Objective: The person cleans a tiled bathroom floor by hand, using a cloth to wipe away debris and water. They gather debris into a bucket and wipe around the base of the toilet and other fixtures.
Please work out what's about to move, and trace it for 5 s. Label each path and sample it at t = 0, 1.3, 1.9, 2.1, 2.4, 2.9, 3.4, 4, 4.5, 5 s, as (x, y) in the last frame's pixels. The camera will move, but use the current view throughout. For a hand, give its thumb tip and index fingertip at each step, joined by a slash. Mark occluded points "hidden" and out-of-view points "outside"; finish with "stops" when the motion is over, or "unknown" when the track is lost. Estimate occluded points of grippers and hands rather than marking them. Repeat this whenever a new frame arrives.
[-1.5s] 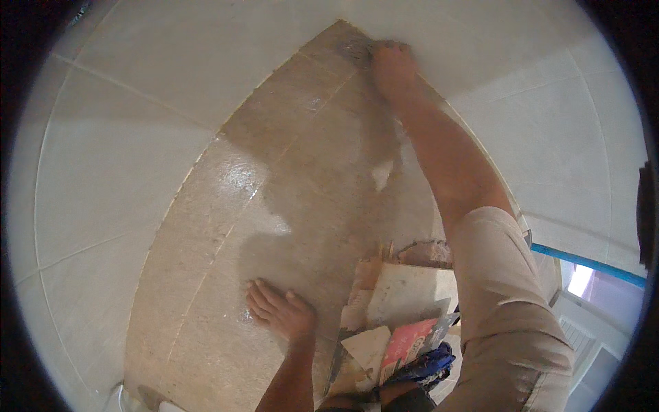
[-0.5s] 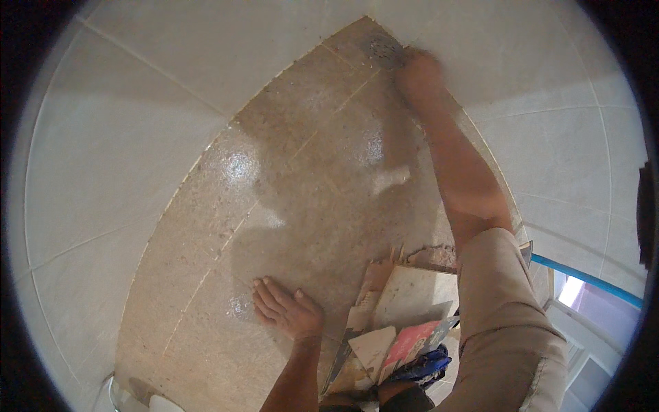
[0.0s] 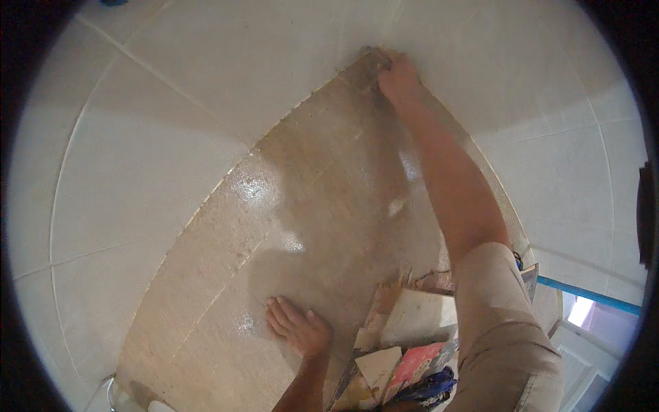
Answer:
dirty gray cloth: (386, 59) (488, 181) (441, 195) (310, 226) (375, 157) (289, 121) (270, 138) (340, 129) (274, 155) (203, 209)
left hand: (308, 310)/(279, 298) (306, 309)/(277, 298) (306, 307)/(276, 295) (306, 305)/(276, 294) (307, 304)/(278, 293) (314, 304)/(282, 292) (314, 305)/(284, 294) (320, 304)/(289, 291) stops
right hand: (378, 70)/(380, 59) (480, 184)/(490, 174) (434, 202)/(437, 181) (309, 243)/(305, 224) (357, 163)/(362, 144) (287, 138)/(290, 126) (264, 156)/(264, 139) (334, 148)/(342, 129) (266, 180)/(263, 164) (208, 220)/(206, 208)

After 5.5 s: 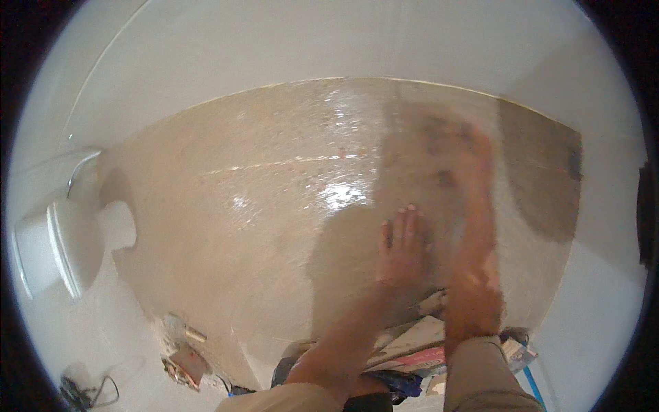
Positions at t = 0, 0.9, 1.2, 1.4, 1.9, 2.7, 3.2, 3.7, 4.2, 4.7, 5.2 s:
dirty gray cloth: (451, 132) (503, 182) (504, 201) (383, 186) (418, 117) (389, 90) (366, 127) (218, 172) (263, 173) (264, 103) (255, 83)
left hand: (428, 246)/(420, 216) (246, 239)/(225, 236) (254, 233)/(231, 229) (252, 241)/(230, 238) (246, 241)/(224, 237) (248, 244)/(224, 238) (247, 246)/(223, 241) (247, 240)/(225, 235) (251, 238)/(227, 233) (254, 239)/(228, 233) (257, 243)/(228, 238)
right hand: (447, 130)/(455, 114) (497, 185)/(514, 178) (499, 192)/(515, 187) (376, 191)/(386, 180) (412, 125)/(414, 107) (376, 104)/(390, 87) (347, 117)/(355, 100) (238, 170)/(237, 153) (257, 194)/(262, 182) (265, 114)/(266, 98) (240, 103)/(252, 83)

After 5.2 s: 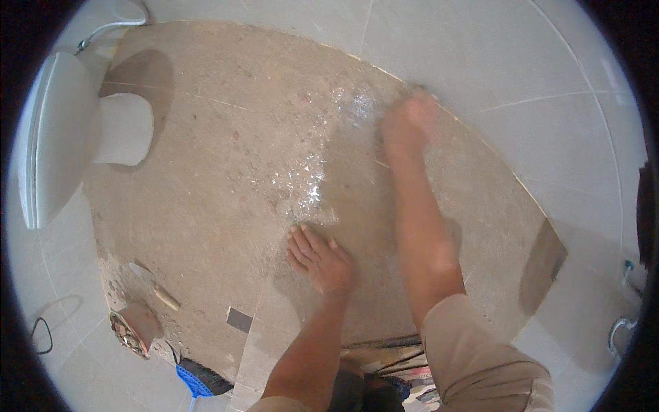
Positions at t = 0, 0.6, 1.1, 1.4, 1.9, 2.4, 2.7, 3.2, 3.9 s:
dirty gray cloth: (418, 95) (342, 51) (299, 102) (305, 108) (260, 182) (410, 119) (374, 145) (390, 173) (312, 197)
left hand: (331, 243)/(300, 227) (330, 242)/(302, 226) (335, 241)/(303, 226) (333, 243)/(303, 229) (334, 244)/(304, 229) (331, 236)/(303, 224) (339, 229)/(310, 217) (232, 342)/(226, 327) (210, 361)/(202, 352)
right hand: (393, 101)/(409, 90) (316, 84)/(332, 73) (296, 124)/(298, 115) (290, 139)/(287, 125) (284, 185)/(274, 162) (412, 127)/(424, 111) (366, 159)/(371, 141) (389, 188)/(404, 169) (318, 206)/(332, 184)

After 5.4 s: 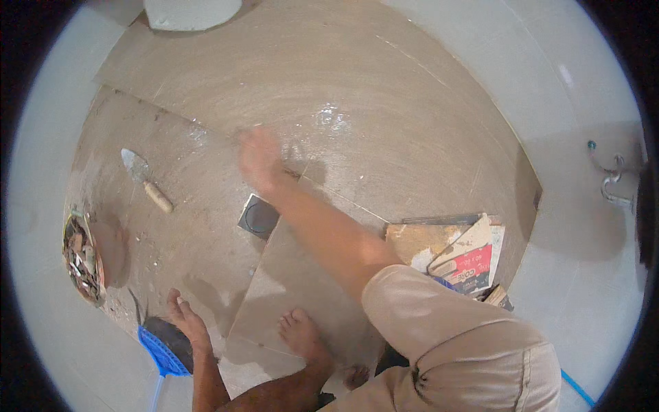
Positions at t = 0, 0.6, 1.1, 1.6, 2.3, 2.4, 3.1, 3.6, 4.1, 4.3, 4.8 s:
dirty gray cloth: (247, 137) (296, 139) (487, 138) (369, 6) outside outside outside outside outside outside (360, 1)
left hand: (179, 302)/(174, 293) (208, 185)/(201, 167) (311, 75)/(294, 61) (315, 81)/(299, 64) (317, 94)/(296, 75) (320, 92)/(300, 72) (321, 97)/(300, 77) (325, 93)/(304, 77) (321, 94)/(301, 77) (318, 87)/(300, 71) (321, 95)/(301, 76)
right hand: (245, 151)/(248, 140) (308, 138)/(308, 129) (493, 125)/(486, 127) (372, 11)/(374, 10) outside outside outside outside outside outside (360, 1)/outside

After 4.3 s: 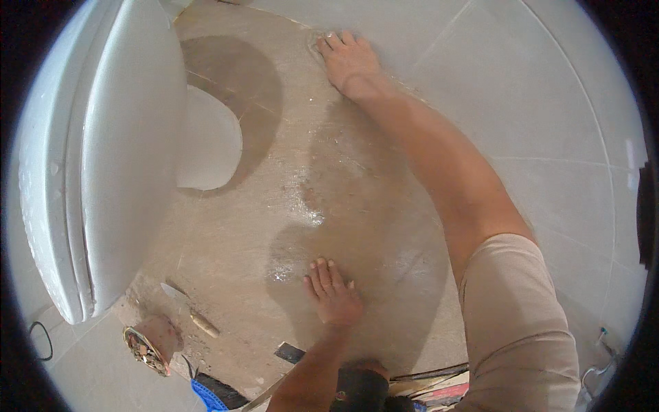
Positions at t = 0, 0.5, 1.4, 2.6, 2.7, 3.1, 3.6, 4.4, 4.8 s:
dirty gray cloth: (321, 45) (429, 130) (360, 75) (349, 65) (306, 38) (300, 135) (327, 160) (340, 91) (280, 193)
right hand: (333, 58)/(324, 41) (429, 134)/(437, 113) (365, 82)/(361, 66) (355, 79)/(348, 60) (315, 45)/(306, 30) (302, 134)/(283, 124) (331, 168)/(322, 150) (338, 98)/(332, 82) (284, 194)/(277, 177)

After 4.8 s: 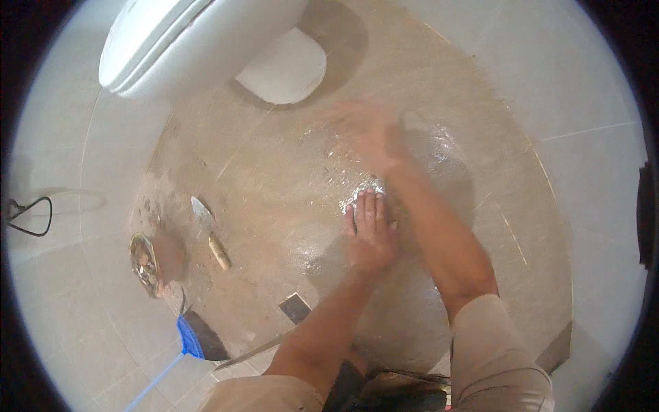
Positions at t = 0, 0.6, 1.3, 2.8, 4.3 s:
dirty gray cloth: (352, 122) (403, 159) (397, 111) (233, 164) (279, 142)
left hand: (393, 223)/(378, 196) (286, 225)/(265, 222) (278, 232)/(275, 236) (286, 228)/(284, 229) (288, 227)/(283, 229)
right hand: (356, 122)/(353, 108) (414, 140)/(424, 120) (398, 115)/(398, 92) (241, 177)/(236, 155) (272, 160)/(275, 147)

